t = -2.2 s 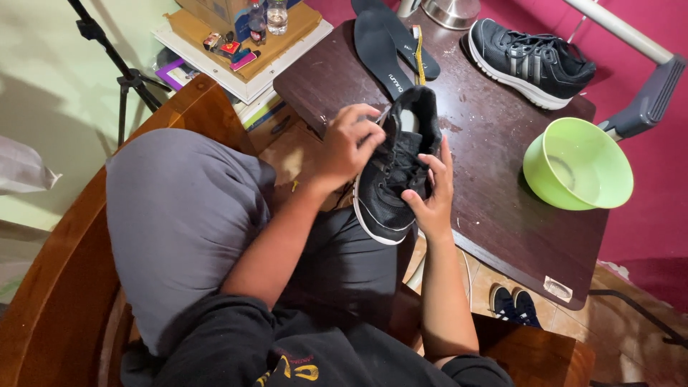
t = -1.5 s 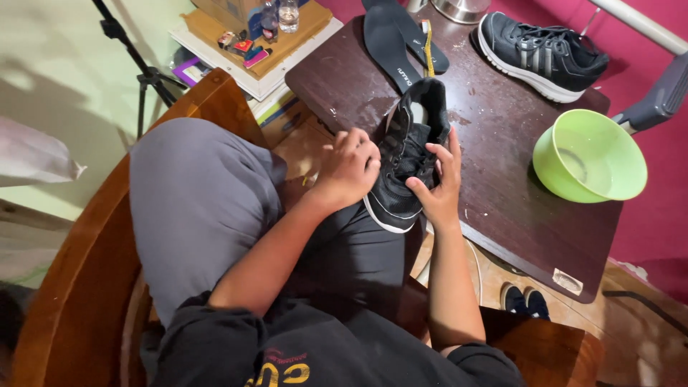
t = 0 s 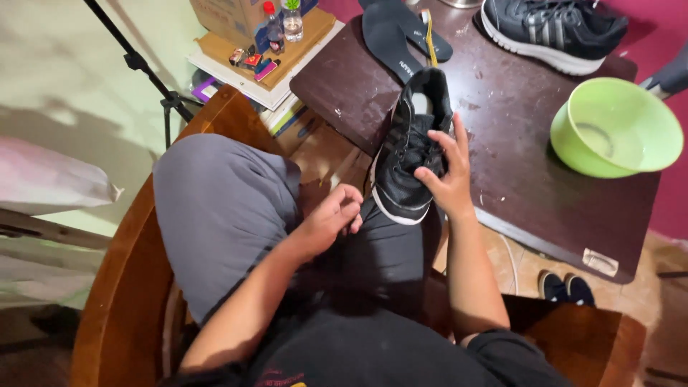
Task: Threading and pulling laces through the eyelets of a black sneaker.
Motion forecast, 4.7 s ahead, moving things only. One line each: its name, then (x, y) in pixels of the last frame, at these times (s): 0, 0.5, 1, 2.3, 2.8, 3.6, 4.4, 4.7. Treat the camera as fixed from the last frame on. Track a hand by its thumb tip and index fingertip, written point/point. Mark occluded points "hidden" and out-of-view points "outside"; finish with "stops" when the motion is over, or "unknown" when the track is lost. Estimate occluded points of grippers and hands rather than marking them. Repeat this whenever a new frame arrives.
black shoelace: (400, 154) (336, 224) (311, 202) (423, 156) (424, 157) (448, 140) (417, 133) (419, 135)
left hand: (358, 202)/(362, 199) outside (80, 379)/(109, 381) (437, 126)/(434, 126) (441, 130)/(437, 128) (432, 139)/(426, 107) (424, 212)/(430, 199) (423, 214)/(428, 199)
right hand: (413, 170)/(431, 130) (421, 170)/(432, 138) (421, 169)/(434, 131) (440, 135)/(453, 120) (445, 137)/(454, 126) (481, 157)/(487, 148) (471, 155)/(477, 141) (451, 148)/(452, 144)

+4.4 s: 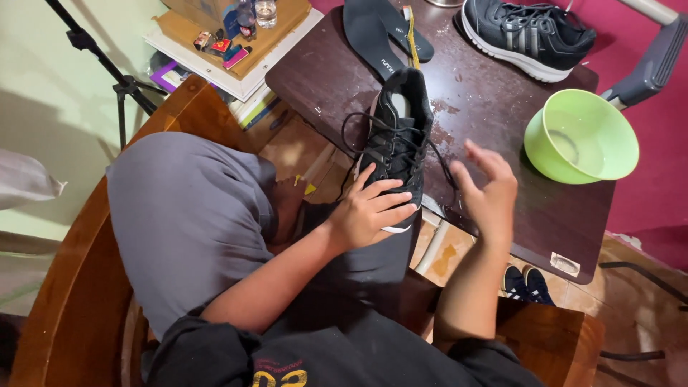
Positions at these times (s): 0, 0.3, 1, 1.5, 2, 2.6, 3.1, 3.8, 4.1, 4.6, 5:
black sneaker with white sole: (397, 148) (397, 149) (398, 147) (400, 146) (410, 156) (404, 149) (401, 149) (401, 166) (401, 166) (393, 152) (392, 155)
black shoelace: (399, 140) (400, 140) (432, 152) (472, 176) (438, 157) (496, 173) (458, 175) (426, 140) (418, 142) (393, 144) (393, 146)
left hand: (407, 222)/(413, 210) (405, 224)/(410, 209) (399, 222)/(404, 207) (389, 182)/(396, 163) (413, 128)/(400, 114) (399, 121)/(404, 107) (393, 110)/(392, 106) (416, 136)/(414, 127) (416, 141)/(413, 138) (391, 120)/(383, 109) (394, 122)/(395, 108)
right hand: (452, 164)/(459, 150) (432, 156)/(433, 152) (440, 184)/(440, 190) (589, 267)/(613, 261) (471, 166)/(483, 150) (653, 273)/(655, 266) (570, 188)/(553, 181) (417, 154)/(409, 140) (414, 148)/(419, 140) (409, 119)/(412, 120) (407, 123)/(411, 124)

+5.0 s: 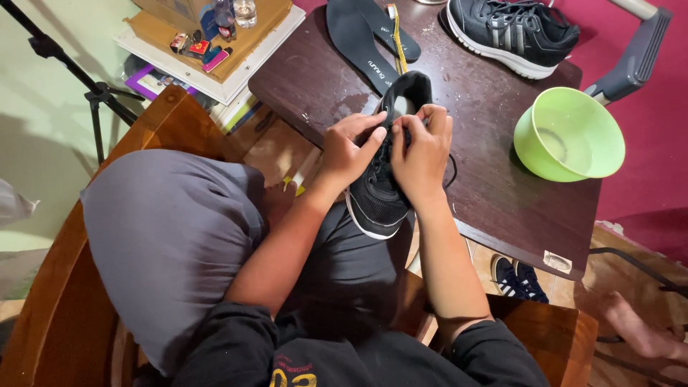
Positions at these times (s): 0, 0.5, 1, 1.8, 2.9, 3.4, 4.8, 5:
black shoelace: (385, 153) (386, 153) (387, 158) (366, 115) (370, 140) (387, 147) (320, 133) (314, 134)
left hand: (385, 127)/(386, 113) (381, 123)/(382, 114) (362, 113)/(364, 113) (299, 105)/(293, 100) (341, 136)/(341, 152) outside (68, 127)/(84, 101) (53, 151)/(25, 66)
right hand: (398, 128)/(402, 129) (399, 125)/(401, 125) (394, 140)/(398, 123) (452, 149)/(422, 129) (444, 156)/(429, 121) (452, 154)/(431, 127) stops

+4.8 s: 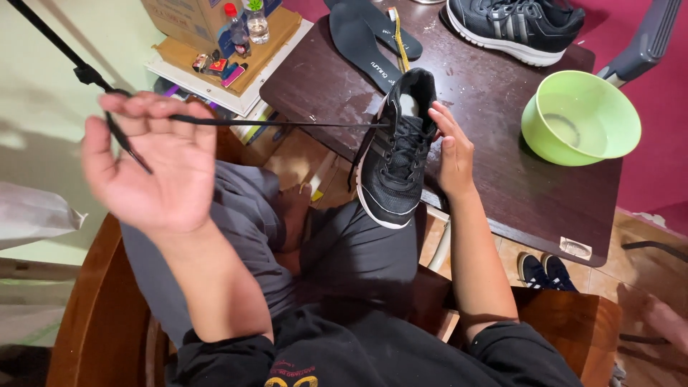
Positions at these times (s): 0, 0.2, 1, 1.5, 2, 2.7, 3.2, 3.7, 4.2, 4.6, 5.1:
black sneaker with white sole: (398, 151) (397, 151) (402, 148) (405, 147) (403, 155) (412, 157) (398, 148) (400, 148) (395, 147) stops
black shoelace: (317, 125) (314, 128) (405, 144) (409, 142) (411, 148) (427, 123) (418, 121) (436, 132) (410, 133) (408, 129) (440, 131)
left hand: (102, 128)/(113, 103) (91, 150)/(68, 81) (414, 113)/(416, 104) (420, 115)/(417, 113) (424, 116)/(421, 112) (424, 135)/(419, 102) (417, 178)/(401, 133) (416, 176)/(405, 137) (380, 114)/(376, 112) (394, 147)/(365, 104) (400, 155)/(380, 109)
right hand: (449, 137)/(430, 113) (449, 137)/(430, 113) (446, 129)/(442, 104) (445, 131)/(437, 105) (432, 126)/(440, 106) (448, 127)/(446, 128) (449, 167)/(454, 164) (459, 182)/(458, 177) (438, 134)/(438, 131) (436, 132)/(435, 131) (482, 162)/(496, 140)

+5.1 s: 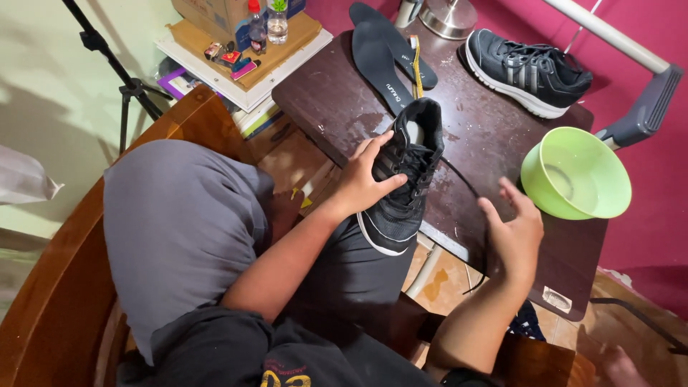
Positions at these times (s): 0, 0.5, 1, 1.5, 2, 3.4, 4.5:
black shoelace: (446, 164) (444, 166) (453, 172) (428, 159) (439, 158) (432, 161) (450, 132)
left hand: (405, 181)/(393, 133) (404, 177)/(392, 136) (401, 177)/(379, 152) (360, 129)/(345, 138) (508, 71)/(517, 71) (425, 117)/(433, 121) (359, 40)/(355, 26)
right hand: (483, 202)/(499, 183) (455, 191)/(451, 189) (503, 214)/(497, 218) (567, 210)/(552, 224) (576, 88)/(528, 75) (460, 131)/(442, 138) (508, 137)/(517, 140)

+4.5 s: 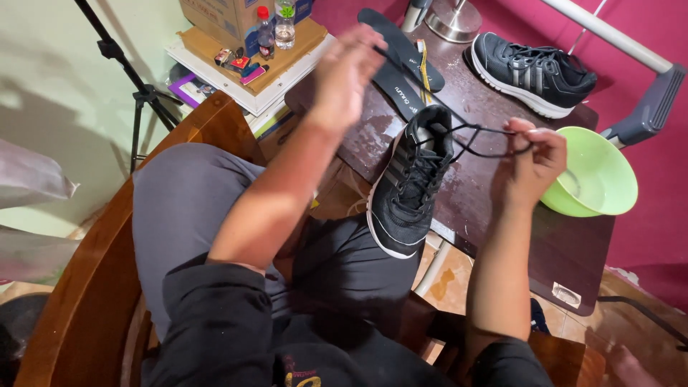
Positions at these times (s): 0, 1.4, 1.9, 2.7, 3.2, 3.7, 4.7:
black shoelace: (462, 131) (431, 168) (445, 160) (428, 159) (427, 158) (430, 152) (432, 149)
left hand: (373, 45)/(369, 31) (417, 154)/(408, 157) (452, 144)/(428, 145) (371, 149)/(377, 147) (424, 133)/(414, 123) (423, 141)/(415, 134) (419, 144)/(417, 139)
right hand: (518, 135)/(527, 138) (457, 177)/(456, 178) (479, 165)/(462, 151) (445, 148)/(440, 146) stops

